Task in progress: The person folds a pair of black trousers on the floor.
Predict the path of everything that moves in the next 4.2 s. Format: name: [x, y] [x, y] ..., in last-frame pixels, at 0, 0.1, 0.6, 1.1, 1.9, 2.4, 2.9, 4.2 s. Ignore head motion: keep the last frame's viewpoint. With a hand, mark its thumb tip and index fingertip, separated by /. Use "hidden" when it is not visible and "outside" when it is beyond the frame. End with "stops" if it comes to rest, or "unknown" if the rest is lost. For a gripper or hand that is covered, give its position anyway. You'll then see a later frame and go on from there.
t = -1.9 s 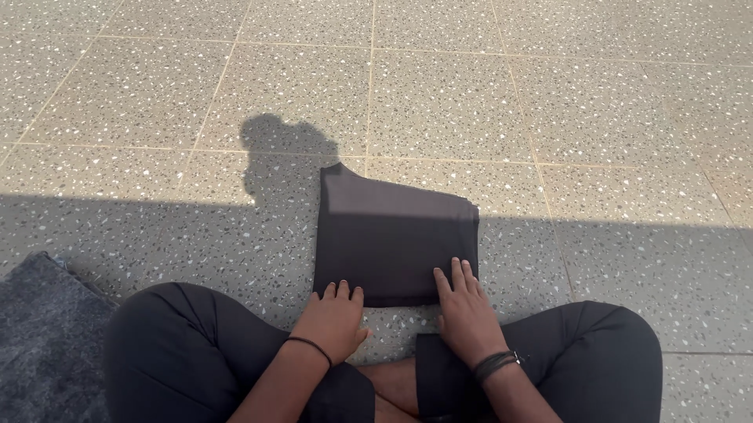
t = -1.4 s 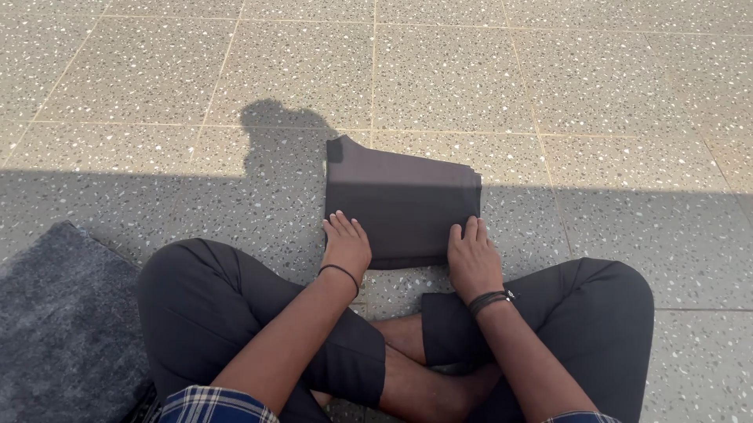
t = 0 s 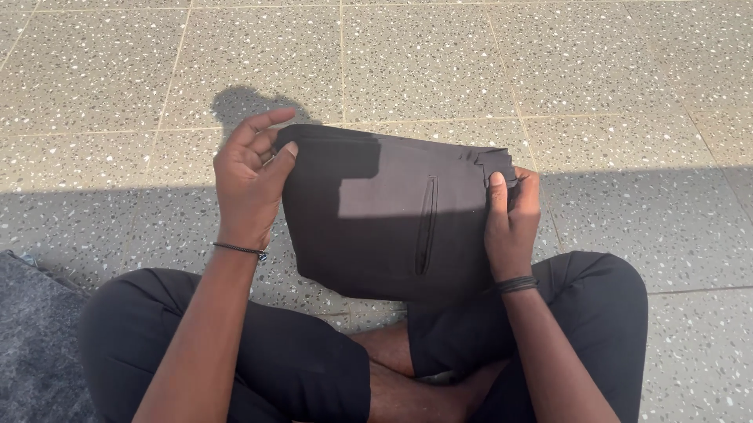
black trousers: [391, 214] [394, 218] [390, 214] [384, 220] [384, 221] [384, 221] [384, 221] [364, 217]
left hand: [295, 149]/[290, 113] [306, 147]/[296, 123] [327, 236]/[309, 229] [392, 230]/[377, 181] [388, 234]/[359, 190] [397, 228]/[357, 188] [396, 227]/[355, 187] [323, 170]/[324, 157]
right hand: [497, 177]/[503, 171] [493, 175]/[506, 172] [453, 224]/[481, 207] [447, 227]/[465, 206] [365, 245]/[388, 206] [400, 223]/[439, 194] [424, 215]/[461, 194] [447, 228]/[472, 226]

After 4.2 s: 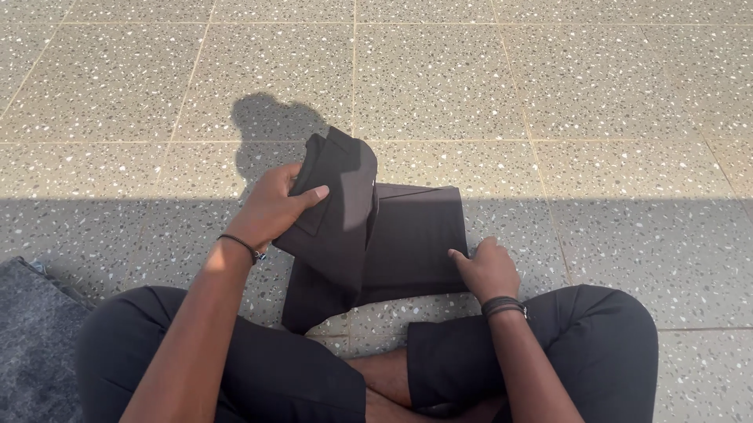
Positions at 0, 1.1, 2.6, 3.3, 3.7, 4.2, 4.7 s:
black trousers: [367, 241] [390, 232] [389, 229] [377, 226] [330, 225] [308, 217] [313, 217]
left hand: [325, 191]/[326, 177] [324, 236]/[319, 209] [412, 247]/[397, 249] [397, 184]/[396, 189] [261, 179]/[256, 199] [253, 176]/[232, 196] [257, 198]/[219, 198]
right hand: [452, 249]/[479, 248] [414, 253]/[415, 247] [532, 240]/[556, 241] [474, 183]/[489, 174] [311, 282]/[318, 242] [345, 287]/[331, 248] [335, 298]/[335, 245]

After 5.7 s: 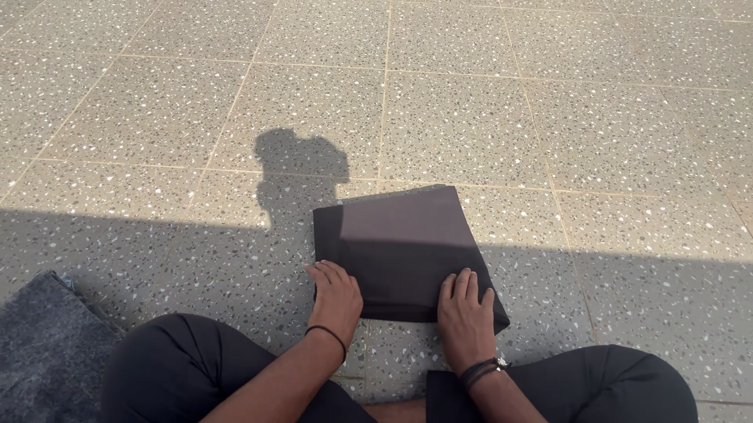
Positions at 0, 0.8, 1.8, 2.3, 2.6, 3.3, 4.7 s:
black trousers: [404, 258] [454, 293] [415, 269] [407, 264] stops
left hand: [340, 298]/[332, 271] [352, 216]/[345, 211] [355, 281]/[338, 274] [329, 273]/[319, 263] [350, 283]/[317, 267] [411, 331]/[394, 250] [408, 269]/[403, 228]
right hand: [453, 305]/[456, 273] [567, 224]/[577, 213] [472, 290]/[496, 267] [465, 294]/[490, 268] [459, 300]/[494, 268] [450, 275]/[442, 279] [405, 254]/[422, 222]

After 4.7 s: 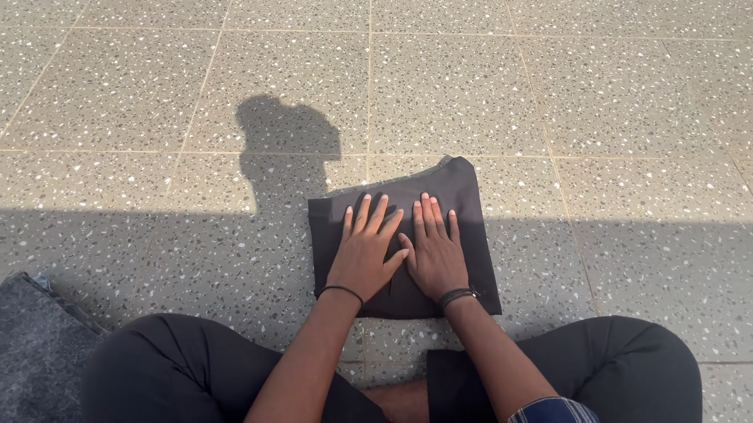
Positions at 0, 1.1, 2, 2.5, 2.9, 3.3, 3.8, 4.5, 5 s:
left hand: [406, 253]/[399, 210] [386, 234]/[329, 202] [396, 232]/[379, 242] [388, 226]/[380, 237] [389, 228]/[381, 236] [391, 225]/[385, 232] [393, 224]/[382, 236] [388, 225]/[375, 233] [385, 218]/[371, 229]
right hand: [403, 237]/[420, 203] [404, 252]/[436, 216] [383, 278]/[397, 279] [385, 286]/[397, 287] [381, 297]/[395, 295] [392, 296]/[403, 300] [390, 289]/[400, 297] [382, 303]/[390, 299] [378, 256]/[393, 218]

